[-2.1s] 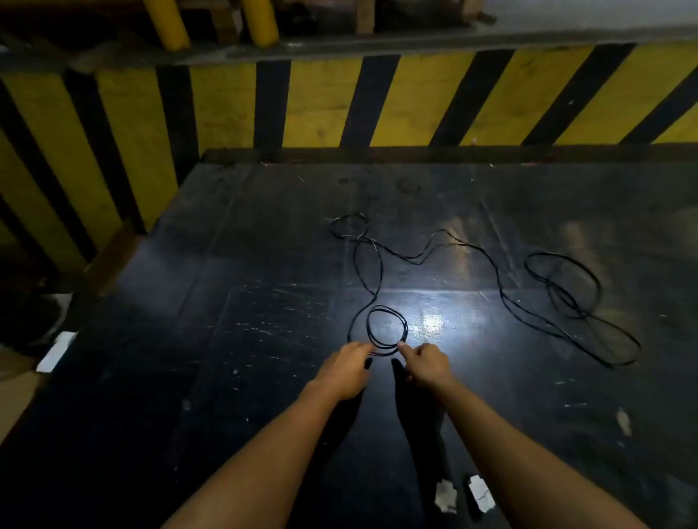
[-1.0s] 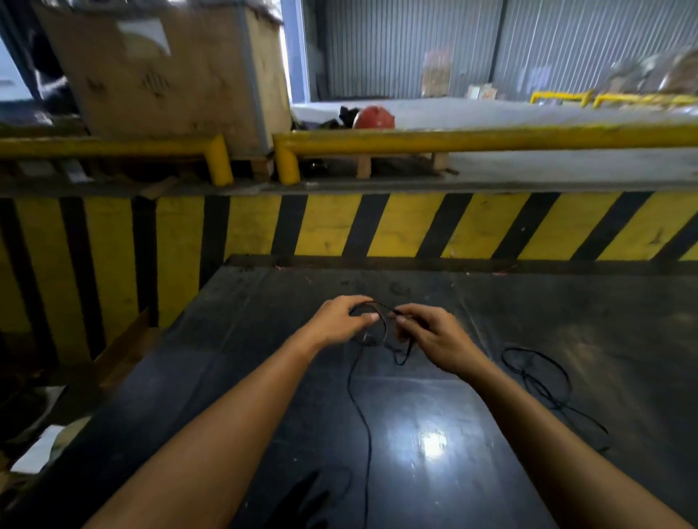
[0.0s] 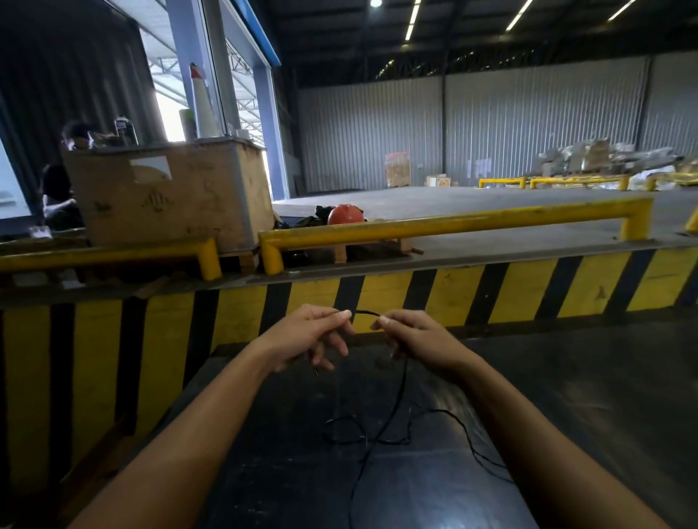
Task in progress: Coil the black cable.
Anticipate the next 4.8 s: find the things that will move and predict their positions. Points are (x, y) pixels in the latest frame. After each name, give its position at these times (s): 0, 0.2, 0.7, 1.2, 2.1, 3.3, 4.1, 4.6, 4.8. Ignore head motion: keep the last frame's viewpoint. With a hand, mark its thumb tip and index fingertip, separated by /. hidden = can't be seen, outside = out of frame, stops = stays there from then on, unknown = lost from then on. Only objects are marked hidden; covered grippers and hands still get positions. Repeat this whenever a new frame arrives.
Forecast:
black cable: (395, 376) (406, 380) (350, 395) (364, 371) (381, 346) (360, 309) (374, 335) (327, 330) (347, 381)
left hand: (351, 311)/(355, 333) (362, 336)/(352, 371) (325, 305)/(334, 296) (369, 322)/(403, 321) (385, 298)/(417, 294) (351, 257)/(378, 250) (376, 291)/(409, 290) (336, 285)/(353, 277) (369, 345)/(388, 357)
right hand: (378, 319)/(368, 329) (383, 312)/(374, 326) (371, 403)/(378, 415) (384, 335)/(375, 342) (390, 311)/(380, 320) (354, 378)/(356, 398) (406, 286)/(403, 298) (384, 371)/(389, 379) (412, 300)/(408, 302)

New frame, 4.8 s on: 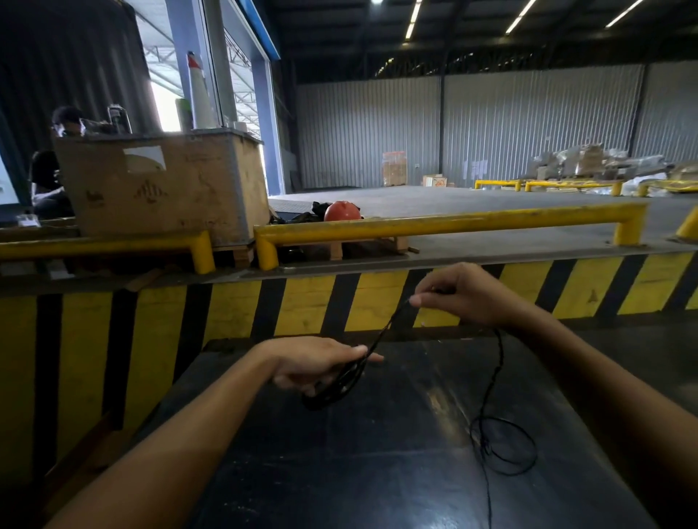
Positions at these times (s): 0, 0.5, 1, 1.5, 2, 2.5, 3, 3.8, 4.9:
black cable: (344, 380) (366, 306) (367, 371) (356, 297) (345, 352) (350, 275) (349, 359) (337, 343) (374, 393)
left hand: (368, 345)/(386, 357) (359, 262)/(381, 250) (386, 330)/(410, 335) (353, 256)/(374, 245) (367, 314)/(389, 316) (339, 235)/(358, 220) (370, 315)/(395, 321) (353, 324)/(358, 347) (388, 317)/(392, 383)
right hand: (412, 300)/(409, 301) (351, 418)/(360, 426) (413, 292)/(417, 295) (360, 380)/(367, 399) (390, 277)/(387, 284) (344, 351)/(343, 368) (406, 284)/(399, 288) (390, 348)/(390, 359) (377, 358)/(378, 363)

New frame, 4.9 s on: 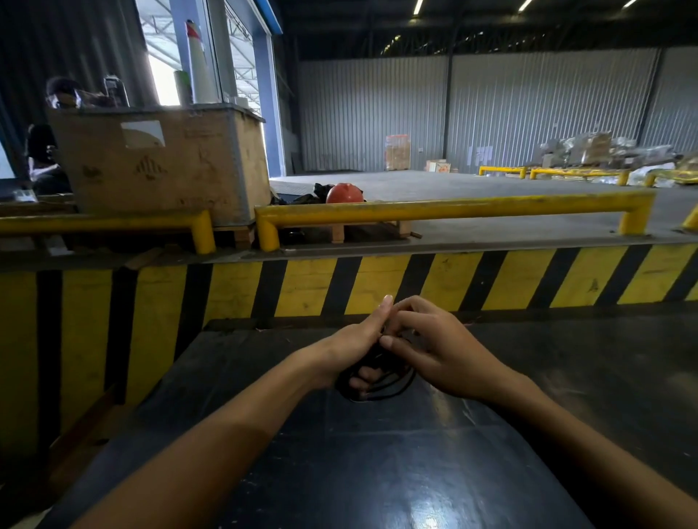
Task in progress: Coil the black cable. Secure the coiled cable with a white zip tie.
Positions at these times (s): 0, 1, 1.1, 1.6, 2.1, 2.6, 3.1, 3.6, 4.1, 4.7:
black cable: (377, 373) (388, 446) (390, 466) outside outside (389, 461) (394, 426) (393, 413) (398, 415) (390, 393)
white tie with black strap: hidden hidden outside outside outside (438, 413) (437, 384) (430, 372) (448, 335) (409, 347)
left hand: (394, 297)/(396, 363) (403, 375)/(382, 423) (404, 402)/(384, 442) outside outside (423, 410)/(410, 434) (425, 379)/(418, 405) (419, 357)/(420, 384) (415, 357)/(401, 386) (388, 332)/(402, 332)
right hand: (381, 338)/(383, 343) (406, 413)/(397, 406) (406, 437)/(400, 428) outside outside (432, 398)/(434, 395) (432, 367)/(429, 366) (425, 372)/(418, 367) (454, 327)/(447, 331) (409, 343)/(403, 345)

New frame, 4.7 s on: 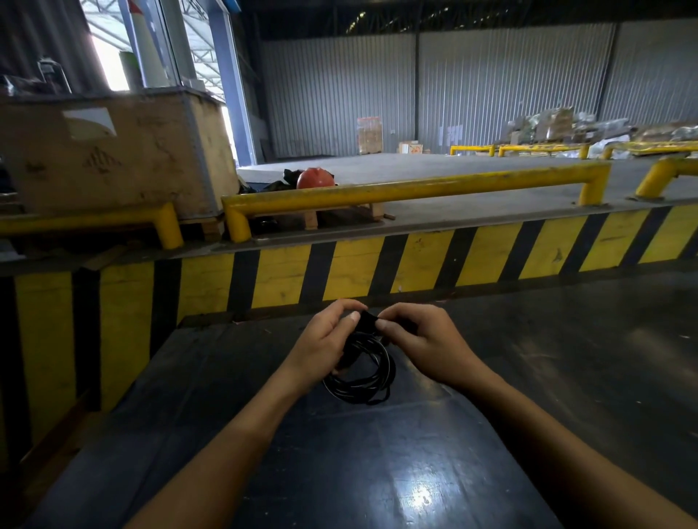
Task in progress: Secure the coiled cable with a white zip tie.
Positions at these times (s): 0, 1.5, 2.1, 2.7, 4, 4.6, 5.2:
black cable: (360, 371) (378, 377) (378, 412) (390, 462) (363, 501) (360, 470) (355, 446)
white tie with black strap: (368, 323) (380, 344) (384, 381) (415, 443) (375, 506) (359, 506) hidden
white tie with black strap: outside outside outside outside (363, 456) (344, 427) (374, 409)
left hand: (356, 312)/(370, 310) (372, 326)/(377, 349) (385, 344)/(373, 383) (380, 467)/(380, 444) (362, 447)/(372, 464) (361, 415)/(364, 433) (342, 414)/(355, 404)
right hand: (377, 321)/(371, 323) (385, 340)/(385, 320) (386, 374)/(380, 365) (417, 427)/(413, 436) (377, 441)/(380, 434) (366, 415)/(366, 414) (389, 405)/(390, 391)

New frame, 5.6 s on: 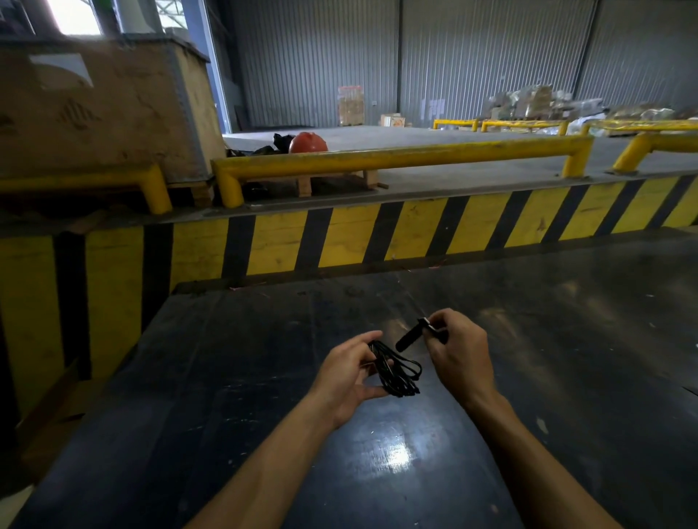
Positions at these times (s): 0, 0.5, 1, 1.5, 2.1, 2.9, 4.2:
black cable: (395, 370) (395, 367) (395, 373) (399, 384) (397, 401) (393, 415) (409, 438)
white tie with black strap: hidden hidden hidden (380, 410) (379, 431) (376, 441) (383, 450)
white tie with black strap: (418, 329) (407, 340) (411, 339) (401, 352) (406, 358) (398, 373) (425, 414)
left hand: (372, 358)/(387, 334) (379, 359)/(388, 331) (385, 355)/(390, 332) (381, 363)/(398, 348) (400, 368)/(406, 359) (399, 382)/(395, 382) (403, 415)/(402, 410)
right hand: (426, 329)/(426, 327) (406, 344)/(404, 346) (406, 344)/(409, 349) (404, 366)/(404, 357) (409, 365)/(404, 364) (401, 368)/(395, 370) (421, 403)/(414, 410)

